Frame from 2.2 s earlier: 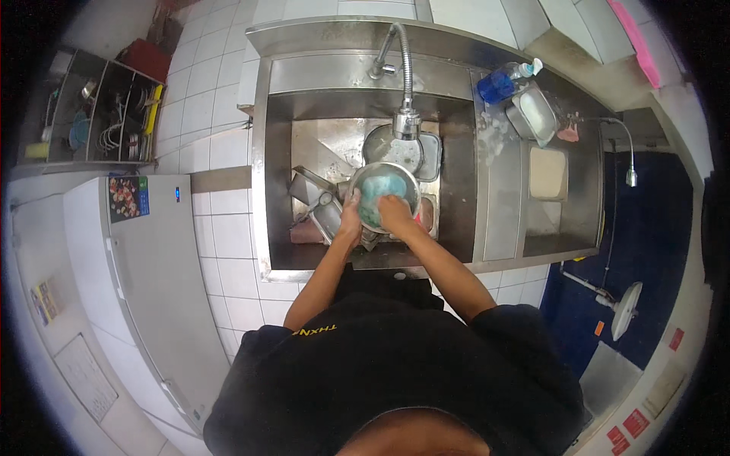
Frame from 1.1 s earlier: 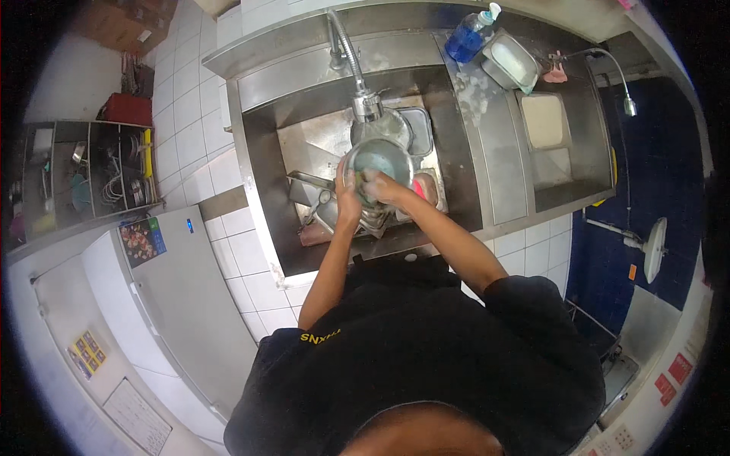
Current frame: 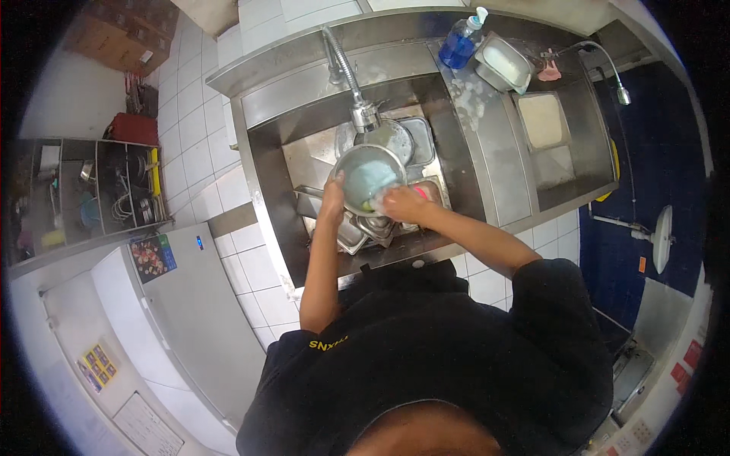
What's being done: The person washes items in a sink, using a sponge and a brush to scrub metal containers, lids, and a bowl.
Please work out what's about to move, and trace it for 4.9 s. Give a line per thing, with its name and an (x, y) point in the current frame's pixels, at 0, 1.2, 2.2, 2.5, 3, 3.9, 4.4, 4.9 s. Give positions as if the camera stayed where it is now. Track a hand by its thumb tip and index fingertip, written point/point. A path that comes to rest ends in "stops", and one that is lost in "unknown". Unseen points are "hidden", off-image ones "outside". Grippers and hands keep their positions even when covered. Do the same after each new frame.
round stainless steel bowl: (371, 179) (365, 195) (378, 201) (389, 202) (387, 188) (383, 192) (374, 188) (373, 186)
yellow-green sponge: (373, 204) hidden (395, 217) (393, 224) (363, 186) (360, 204) (350, 190) (354, 197)
left hand: (341, 173)/(346, 168) (337, 159)/(335, 177) (346, 193)/(354, 184) (358, 199)/(359, 174) (355, 194)/(349, 170) (355, 194)/(354, 168) (344, 191)/(344, 169) (343, 191)/(343, 166)
right hand: (385, 211)/(376, 204) (377, 219)/(382, 198) (404, 230)/(389, 224) (407, 240)/(391, 217) (372, 194)/(370, 184) (369, 210)/(365, 193) (355, 199)/(356, 182) (360, 197)/(353, 178)

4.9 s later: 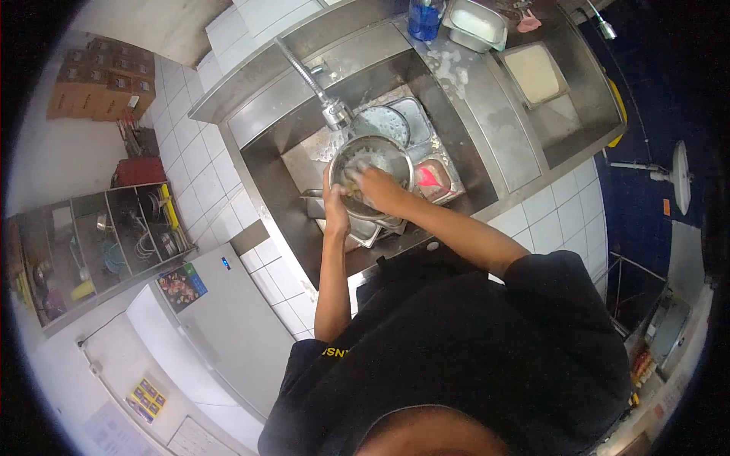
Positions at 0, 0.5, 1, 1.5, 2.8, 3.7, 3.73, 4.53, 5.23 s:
round stainless steel bowl: (371, 177) (371, 179) (373, 173) (378, 171) (385, 201) (384, 210) (384, 211) (365, 212) (332, 217)
yellow-green sponge: (355, 192) (359, 199) (364, 201) (376, 169) (384, 192) (386, 179) (386, 174) (348, 168) (336, 167)
left hand: (341, 189)/(338, 163) (342, 190)/(338, 167) (340, 177)/(340, 167) (345, 166)/(347, 155) (354, 195)/(349, 184) (358, 212)/(349, 193) (354, 214)/(346, 194) (334, 234)/(320, 202) (302, 239)/(293, 206)
right hand: (361, 190)/(350, 173) (369, 199)/(359, 187) (351, 191)/(347, 184) (384, 186)/(373, 166) (385, 200)/(378, 188) (396, 186)/(377, 170) (396, 187)/(378, 167) (362, 173)/(351, 141) (353, 180)/(347, 171)

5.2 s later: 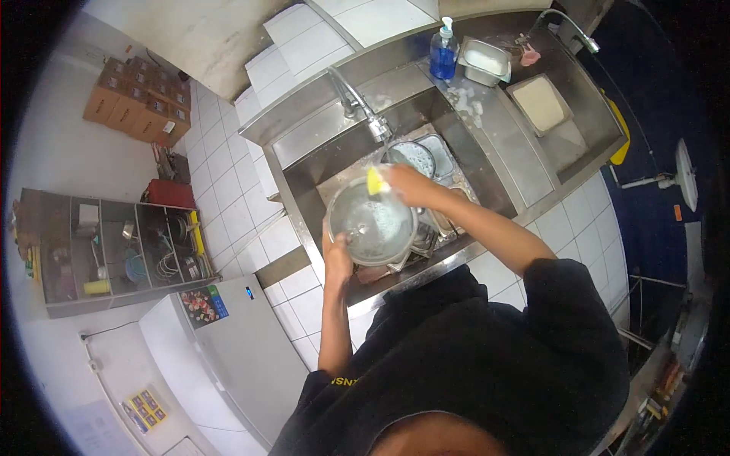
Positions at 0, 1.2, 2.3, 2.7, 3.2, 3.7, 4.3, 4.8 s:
round stainless steel bowl: (372, 221) (381, 215) (372, 216) (380, 207) (346, 196) (380, 206) (409, 222) (405, 219)
yellow-green sponge: (375, 181) (388, 173) (377, 171) (380, 164) (391, 202) (389, 159) (380, 173) (388, 174)
left hand: (345, 239)/(337, 211) (357, 236)/(344, 205) (349, 235)/(340, 203) (357, 233)/(340, 201) (332, 227)/(307, 199) (351, 214)/(342, 183) (374, 227)/(370, 201) (375, 231)/(371, 200)
right hand: (390, 192)/(385, 186) (385, 188)/(395, 170) (376, 191)/(378, 170) (375, 178)/(380, 161) (374, 202)/(380, 196) (393, 175)/(392, 155) (382, 189)/(378, 172) (397, 188)/(384, 169)

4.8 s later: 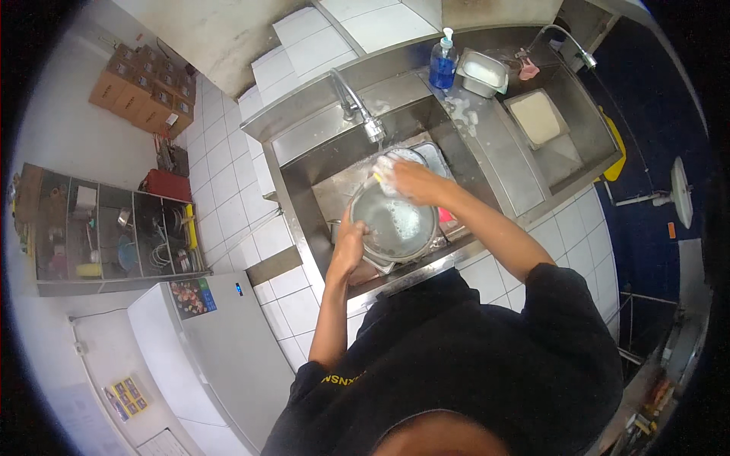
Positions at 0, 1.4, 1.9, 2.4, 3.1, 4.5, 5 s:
round stainless steel bowl: (394, 218) (393, 224) (376, 215) (390, 214) (396, 207) (380, 220) (384, 224)
yellow-green sponge: (380, 174) (379, 187) (404, 214) (387, 244) (381, 196) (379, 218) (394, 237)
left hand: (363, 228)/(362, 199) (360, 232)/(353, 202) (347, 233)/(340, 204) (366, 232)/(357, 194) (366, 206)/(362, 193) (347, 210)/(361, 209) (347, 215)/(358, 213)
right hand: (388, 188)/(377, 170) (386, 195)/(392, 173) (398, 210)/(403, 186) (386, 243)/(380, 225) (369, 206)/(370, 188) (383, 264)/(384, 224) (405, 246)/(400, 241)

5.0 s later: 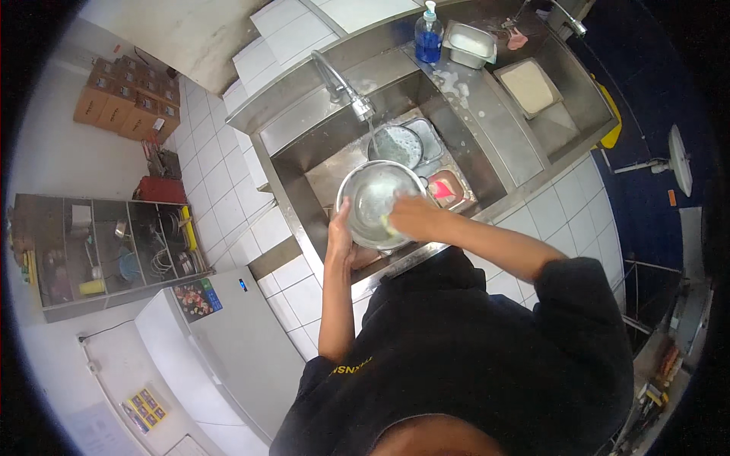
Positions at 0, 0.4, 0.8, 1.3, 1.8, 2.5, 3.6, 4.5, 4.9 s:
round stainless steel bowl: (382, 204) (388, 193) (398, 190) (386, 182) (399, 189) (390, 188) (394, 219) (401, 196) (411, 183)
yellow-green sponge: (394, 217) (373, 187) (370, 181) (351, 197) (360, 166) (345, 195) (402, 238) (410, 199) (394, 167)
left hand: (343, 198)/(354, 195) (350, 190)/(356, 187) (360, 186)/(377, 183) (371, 209)/(361, 188) (383, 210)/(359, 185) (344, 209)/(362, 192) (362, 203)/(367, 205) (370, 194)/(364, 178) (392, 203)/(372, 180)
right hand: (405, 225)/(400, 220) (370, 197)/(366, 177) (367, 189)/(367, 180) (364, 181)/(360, 169) (364, 163)/(370, 152) (348, 196)/(355, 182) (410, 249)/(408, 243) (415, 211)/(414, 202) (395, 172)/(392, 167)

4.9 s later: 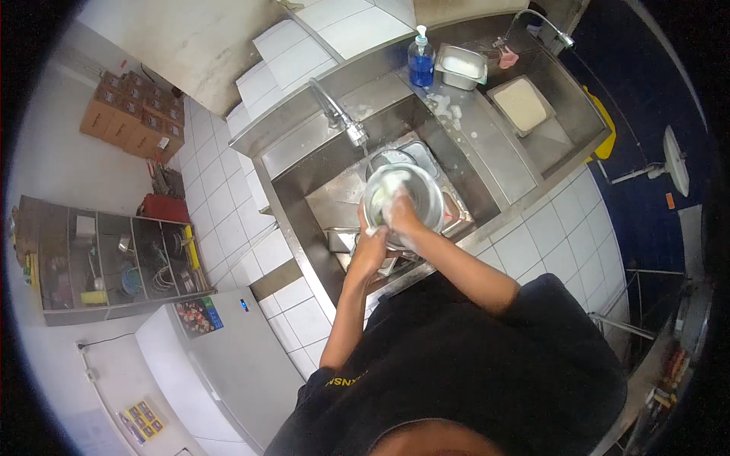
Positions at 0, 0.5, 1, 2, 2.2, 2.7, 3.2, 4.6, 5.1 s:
round stainless steel bowl: (403, 205) (388, 216) (399, 214) (405, 230) (392, 224) (402, 211) (399, 218) (385, 216) (375, 216)
yellow-green sponge: (387, 190) (374, 242) (399, 194) (381, 254) (372, 249) (394, 193) (369, 234) (387, 203) (390, 231)
left hand: (385, 225)/(366, 203) (369, 235)/(371, 226) (376, 240)/(374, 223) (377, 230)/(397, 239) (357, 224)/(379, 230) (381, 232)/(387, 228) (386, 237)/(388, 228) (363, 235)/(360, 216) (349, 226)/(350, 211)
right hand: (388, 195)/(385, 190) (378, 254)/(376, 246) (400, 226)/(389, 212) (384, 274)/(382, 263) (383, 266)/(378, 262) (394, 217)/(383, 192) (371, 244)/(361, 223) (395, 224)/(382, 215) (407, 234)/(388, 230)

